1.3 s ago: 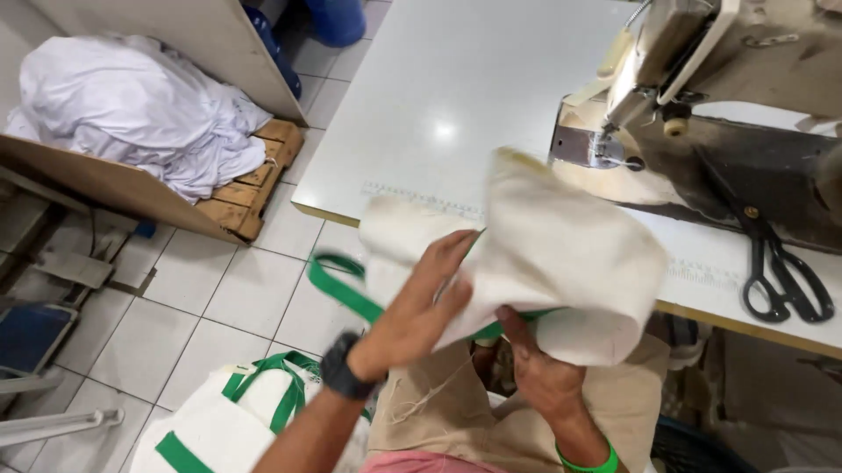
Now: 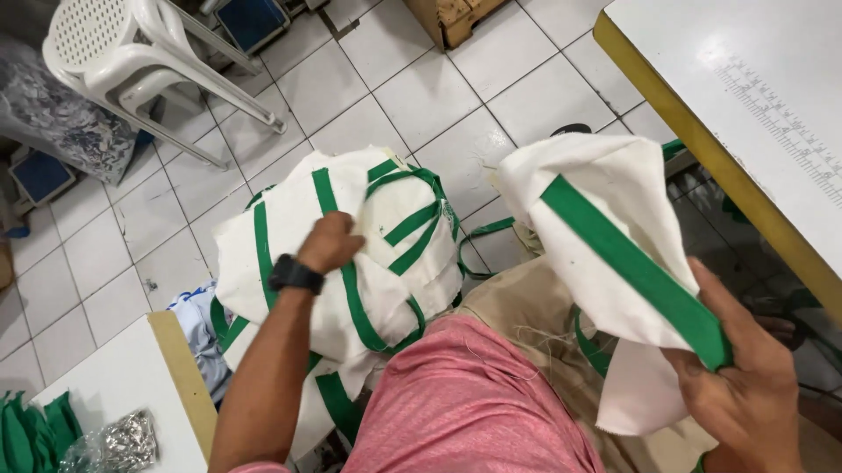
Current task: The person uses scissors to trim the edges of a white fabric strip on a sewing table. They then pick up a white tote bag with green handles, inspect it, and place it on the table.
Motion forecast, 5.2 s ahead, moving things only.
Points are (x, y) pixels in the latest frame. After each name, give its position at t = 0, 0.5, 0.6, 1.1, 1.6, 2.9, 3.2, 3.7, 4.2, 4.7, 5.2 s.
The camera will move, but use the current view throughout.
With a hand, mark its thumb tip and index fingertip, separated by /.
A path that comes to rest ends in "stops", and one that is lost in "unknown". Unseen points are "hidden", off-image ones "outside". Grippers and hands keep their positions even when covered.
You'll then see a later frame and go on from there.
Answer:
white sewn tote bag with green handles: (616, 256) (441, 92) (346, 122) (456, 241) (456, 241) (456, 241) (456, 241) (456, 241) hidden hidden hidden
flat white tote bag panel with green straps and cream backing: (305, 256) (430, 207) (467, 193) (777, 71) (775, 114) (841, 62) (836, 67) outside outside outside outside
right hand: (669, 342)/(702, 270) (468, 188)/(477, 96) (391, 232)/(360, 152) (454, 303)/(459, 256) (648, 352)/(653, 338) (650, 333)/(647, 338) (652, 331)/(647, 336) (655, 338)/(652, 337) (679, 354)/(678, 342) outside outside

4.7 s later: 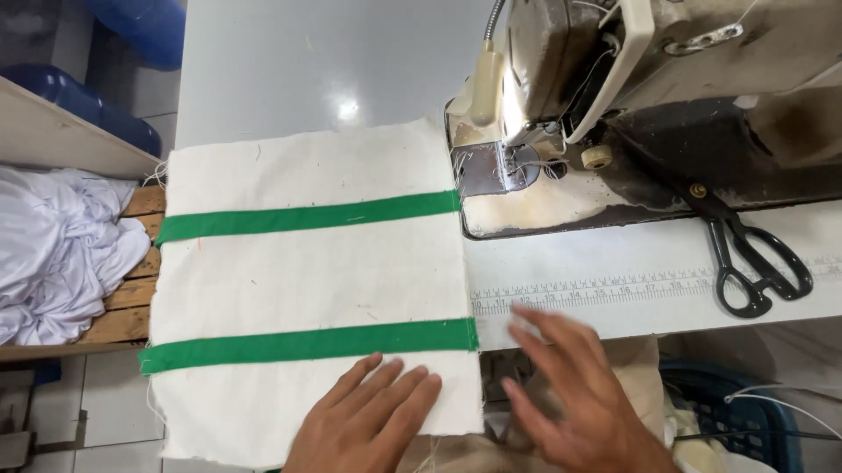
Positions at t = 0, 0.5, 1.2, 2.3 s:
flat white tote bag panel with green straps and cream backing: (313, 289) (344, 295) (362, 278) (365, 316)
left hand: (418, 427)/(434, 381) (411, 227)/(389, 243) (437, 195)/(410, 206) (411, 208)/(415, 183)
right hand: (504, 389)/(515, 323) (452, 324)/(473, 340) (495, 295)/(522, 334) (533, 323)/(559, 319)

